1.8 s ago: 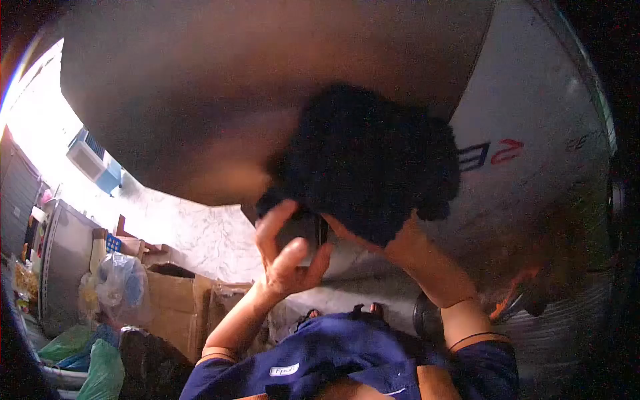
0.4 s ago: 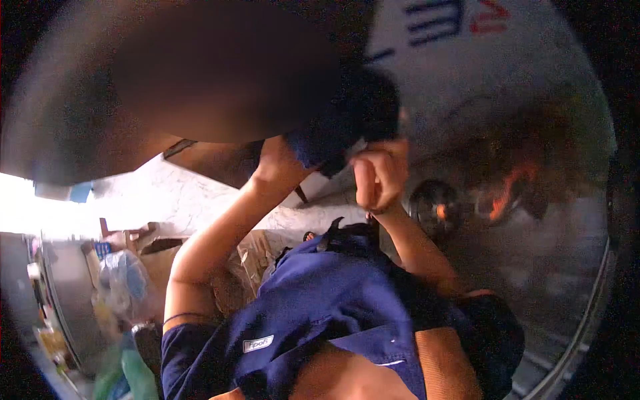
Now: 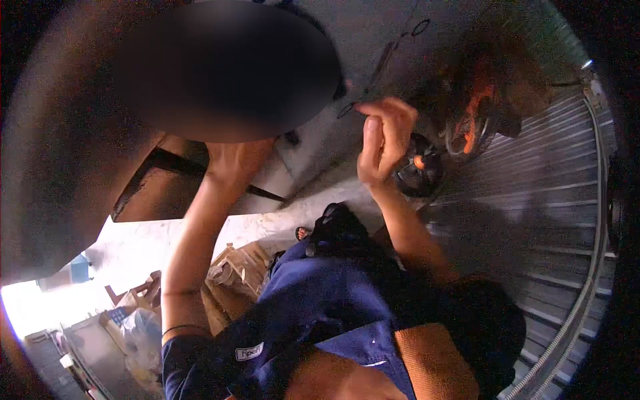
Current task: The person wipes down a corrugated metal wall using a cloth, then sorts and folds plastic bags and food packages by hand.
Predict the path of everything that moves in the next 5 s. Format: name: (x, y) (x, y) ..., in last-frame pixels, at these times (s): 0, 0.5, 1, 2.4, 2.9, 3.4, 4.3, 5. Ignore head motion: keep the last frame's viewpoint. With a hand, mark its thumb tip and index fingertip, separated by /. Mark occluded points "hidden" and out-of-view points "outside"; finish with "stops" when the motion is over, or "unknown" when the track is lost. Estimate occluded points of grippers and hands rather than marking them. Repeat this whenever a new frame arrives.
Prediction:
dark blue cloth: (275, 72) (334, 119) (377, 87) outside outside (597, 160) hidden hidden
left hand: (277, 129)/(273, 92) (344, 123)/(351, 112) (359, 109)/(366, 98) (247, 54)/(234, 27) outside (573, 167)/(591, 156) unknown
right hand: (369, 117)/(360, 109) (426, 99)/(422, 92) (448, 91)/(445, 86) (346, 146)/(327, 128) (532, 148)/(537, 127) (597, 262)/(599, 250) (551, 292)/(567, 294) (490, 371)/(505, 386)

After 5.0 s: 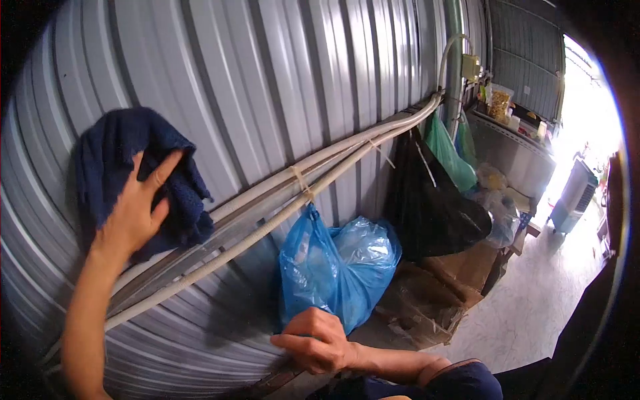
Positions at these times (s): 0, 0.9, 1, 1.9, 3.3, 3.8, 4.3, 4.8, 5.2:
dark blue cloth: (142, 180) (124, 111) (132, 113) outside (339, 40) (373, 121) (359, 1) (392, 87) (401, 57)
left hand: (156, 199)/(170, 150) (134, 33)/outside (131, 32)/outside (124, 47)/(142, 9) (115, 50)/(129, 18) (118, 48)/(141, 14) (116, 48)/(139, 18) (180, 10)/outside (311, 29)/(334, 13)
right hand: (287, 344)/(276, 335) (134, 83)/(137, 53) (149, 93)/(154, 59) outside (327, 42)/(339, 32) (354, 127)/(358, 109) outside (363, 86)/(367, 66) (376, 58)/(379, 41)

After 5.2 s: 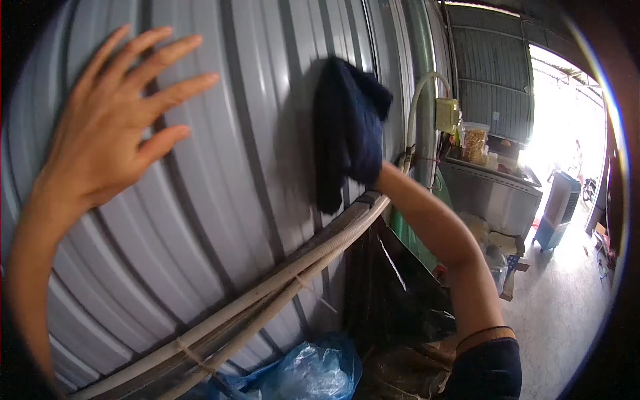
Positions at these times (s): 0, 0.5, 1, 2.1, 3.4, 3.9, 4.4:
dark blue cloth: (350, 125) (329, 86) (373, 131) (390, 75) (400, 123) (373, 78) hidden
left hand: (168, 121)/(203, 81) (165, 118)/(193, 69) unknown
right hand: (312, 132)/(317, 103) (312, 73)/(311, 63) (345, 136)/(348, 105) (373, 59)/(383, 47) (382, 107)/(380, 103) (349, 85)/(345, 76) (307, 25)/(304, 16)

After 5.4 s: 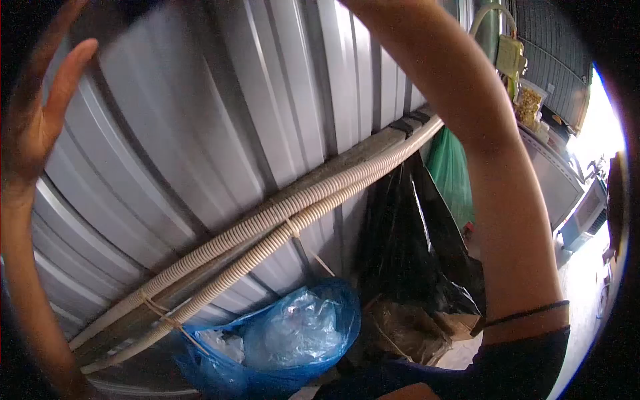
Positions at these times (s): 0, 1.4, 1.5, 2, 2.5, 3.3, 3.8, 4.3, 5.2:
dark blue cloth: hidden hidden outside (390, 86) (196, 6) (284, 165) (119, 194) (142, 163) (21, 142)
right hand: outside outside outside (397, 87)/(383, 63) unknown

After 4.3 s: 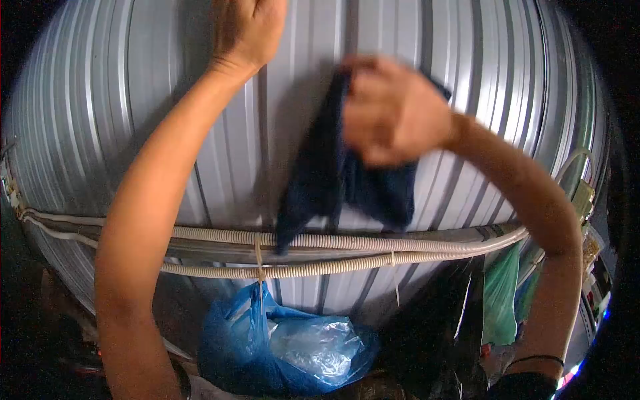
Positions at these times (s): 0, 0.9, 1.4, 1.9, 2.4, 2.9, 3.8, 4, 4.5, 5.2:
dark blue cloth: (350, 160) (262, 64) (256, 57) (265, 181) outside (116, 122) (118, 193) (87, 149) (94, 27) (85, 171)
left hand: outside (128, 25)/(138, 7) (143, 54)/(147, 22) (135, 60)/(140, 25) (88, 71)/(90, 42) (66, 83)/(68, 55) (42, 87)/(41, 69) (30, 97)/(37, 74) (30, 101)/(33, 79) (21, 130)/(27, 116)
right hand: (361, 145)/(356, 128) (253, 50)/(270, 25) (273, 17)/outside (278, 188)/(270, 193) outside (114, 133)/(130, 117) (118, 186)/(114, 166) (82, 163)/(95, 148) (79, 19)/outside (84, 181)/(90, 171)

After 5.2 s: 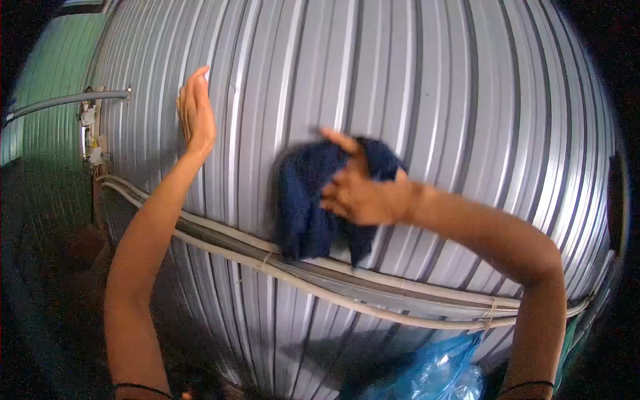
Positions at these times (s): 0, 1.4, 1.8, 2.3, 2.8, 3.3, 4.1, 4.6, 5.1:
dark blue cloth: (328, 198) outside outside outside (460, 229) (559, 98) (510, 251) (496, 184) (497, 274)
left hand: (199, 79)/(206, 68) (265, 111)/(277, 78) (270, 115)/(288, 84) (271, 112)/(288, 84) (280, 115)/(304, 94) (462, 194)/(492, 184) (491, 148)/(516, 136) (488, 166)/(519, 142) (460, 205)/(495, 192)
right hand: (335, 212)/(330, 199) outside outside (481, 11)/outside (454, 231)/(457, 200) (540, 89)/(543, 69) (489, 261)/(500, 232) (497, 178)/(506, 165) (512, 273)/(510, 274)

